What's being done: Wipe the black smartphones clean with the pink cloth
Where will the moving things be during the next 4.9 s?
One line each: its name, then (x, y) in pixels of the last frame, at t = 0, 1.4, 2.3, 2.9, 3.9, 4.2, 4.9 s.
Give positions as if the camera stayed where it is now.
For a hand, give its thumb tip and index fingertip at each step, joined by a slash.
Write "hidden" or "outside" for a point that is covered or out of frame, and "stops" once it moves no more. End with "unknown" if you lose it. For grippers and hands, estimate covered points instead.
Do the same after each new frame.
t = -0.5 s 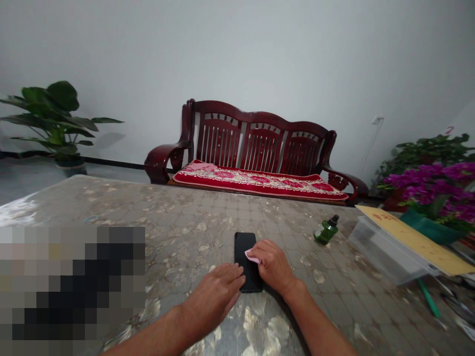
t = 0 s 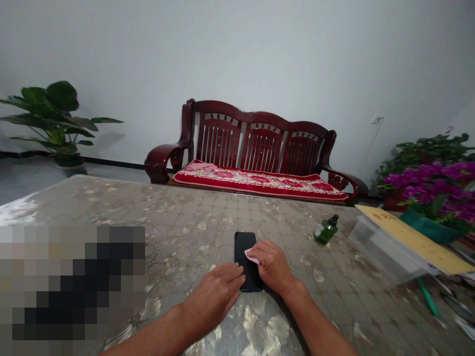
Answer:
black smartphone: (246, 262) (245, 262) (242, 256) (236, 257) stops
pink cloth: (252, 256) (250, 264) (259, 254) (249, 261) (250, 251) (248, 247) (249, 244)
left hand: (236, 291)/(248, 283) (235, 255)/(247, 255) (216, 263)/(224, 249) (218, 268)/(225, 251) stops
right hand: (256, 256)/(246, 258) (253, 265)/(249, 271) (264, 255)/(255, 257) (254, 263)/(247, 262) (241, 259)/(244, 252) (246, 251)/(243, 250) (251, 246)/(246, 247)

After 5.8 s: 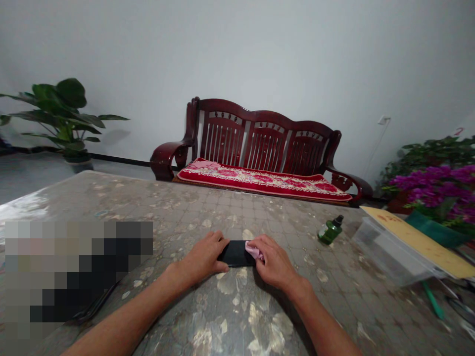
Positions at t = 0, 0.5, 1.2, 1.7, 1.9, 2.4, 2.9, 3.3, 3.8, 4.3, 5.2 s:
black smartphone: (238, 253) (247, 259) (247, 259) (247, 259) (247, 259) (247, 259) (247, 259) (241, 253) stops
left hand: (225, 267)/(230, 250) (243, 261)/(254, 245) (251, 240)/(251, 246) (252, 237)/(251, 234) (252, 237)/(247, 241) (248, 248)/(246, 247) (245, 249)/(244, 242) (227, 253)/(233, 250) (227, 256)/(229, 256) stops
right hand: (260, 256)/(247, 248) (257, 241)/(250, 238) (259, 244)/(253, 233) (259, 242)/(253, 234) (257, 242)/(253, 235) (255, 247)/(253, 235) (246, 248)/(243, 248) (255, 245)/(252, 246) (257, 248)/(249, 245) (263, 243)/(258, 244) (265, 256)/(253, 248)

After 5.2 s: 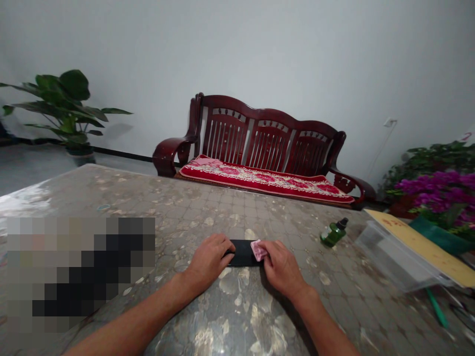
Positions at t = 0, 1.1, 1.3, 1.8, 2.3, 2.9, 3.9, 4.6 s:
left hand: (230, 255)/(233, 255) (233, 268)/(237, 248) stops
right hand: (268, 257)/(256, 248) (254, 253)/(249, 257) (263, 249)/(256, 251) (263, 251)/(253, 243) (267, 257)/(255, 245) (265, 268)/(250, 255) (263, 266)/(253, 253) (259, 258)/(248, 246)

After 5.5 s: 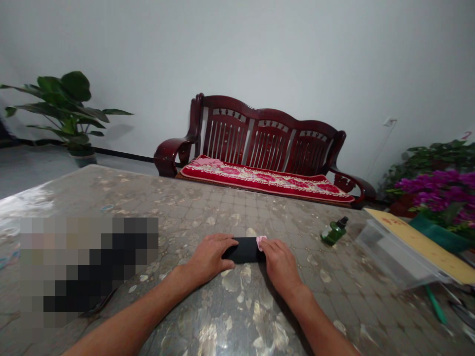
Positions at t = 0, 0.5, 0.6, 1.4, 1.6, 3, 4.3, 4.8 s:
pink cloth: (261, 242) (261, 240) (258, 242) (260, 246) (256, 249) (261, 248) (255, 245) (245, 253)
left hand: (230, 264)/(237, 244) (231, 265)/(237, 244) (232, 264)/(238, 245) (233, 263)/(239, 249) (233, 263)/(240, 249) (231, 265)/(238, 247) (223, 243)/(228, 236) (234, 259)/(238, 241)
right hand: (264, 252)/(255, 242) (264, 248)/(256, 240) (261, 250)/(252, 242) (264, 253)/(254, 246) (261, 256)/(251, 250) (266, 255)/(257, 249) (262, 251)/(250, 245) (255, 261)/(241, 253)

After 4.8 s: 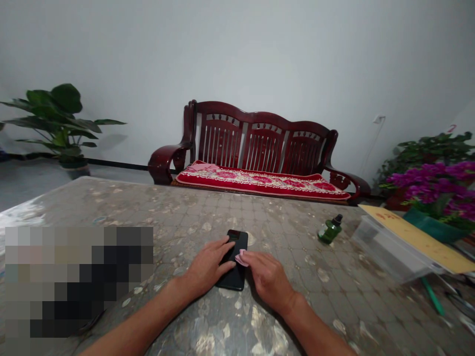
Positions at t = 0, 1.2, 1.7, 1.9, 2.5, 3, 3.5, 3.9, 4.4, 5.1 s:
black smartphone: (235, 260) (236, 260) (236, 260) (236, 260) (236, 259) (236, 261) (235, 258) (245, 260) (250, 242) (242, 255)
pink cloth: (242, 257) (242, 250) (242, 246) (242, 248) (240, 244) (230, 243) (265, 237) (243, 250) (241, 247) (215, 237)
left hand: (232, 265)/(235, 245) (237, 288)/(232, 249) (239, 289)/(232, 251) (239, 289)/(231, 250) (240, 290)/(231, 252) (239, 291)/(233, 254) (226, 292)/(233, 251) (245, 278)/(248, 252) (244, 241)/(246, 247) (215, 233)/(217, 236)
right hand: (252, 265)/(238, 258) (248, 258)/(237, 252) (250, 252)/(237, 247) (249, 255)/(235, 250) (246, 252)/(233, 245) (234, 250)/(224, 248) (269, 242)/(264, 235) (256, 257)/(243, 247) (245, 260)/(236, 249) (237, 257)/(244, 231)

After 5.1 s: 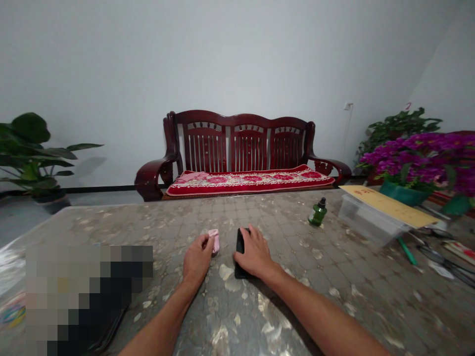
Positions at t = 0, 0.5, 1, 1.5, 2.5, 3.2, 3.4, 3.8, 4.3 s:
black smartphone: (242, 251) (265, 243) (322, 240) (339, 236) (346, 244) stops
pink cloth: (213, 240) (216, 242) (217, 243) (217, 244) (238, 262) stops
smudged black smartphone: hidden hidden hidden hidden (101, 305) (101, 305) (122, 296) (117, 293) (106, 290)
left hand: (213, 236)/(215, 239) (215, 239)/(217, 240) (215, 239)/(216, 240) (216, 240)/(216, 242) (237, 251)/(235, 251) (199, 250)/(196, 242) (158, 270)/(149, 255) (132, 292)/(117, 275) (118, 285)/(99, 264)
right hand: (237, 255)/(240, 230) (273, 258)/(267, 231) (327, 252)/(321, 229) (343, 246)/(339, 225) (245, 260)/(231, 249) (244, 260)/(232, 252) (241, 262)/(232, 258) (243, 261)/(234, 260) (242, 261)/(234, 262)

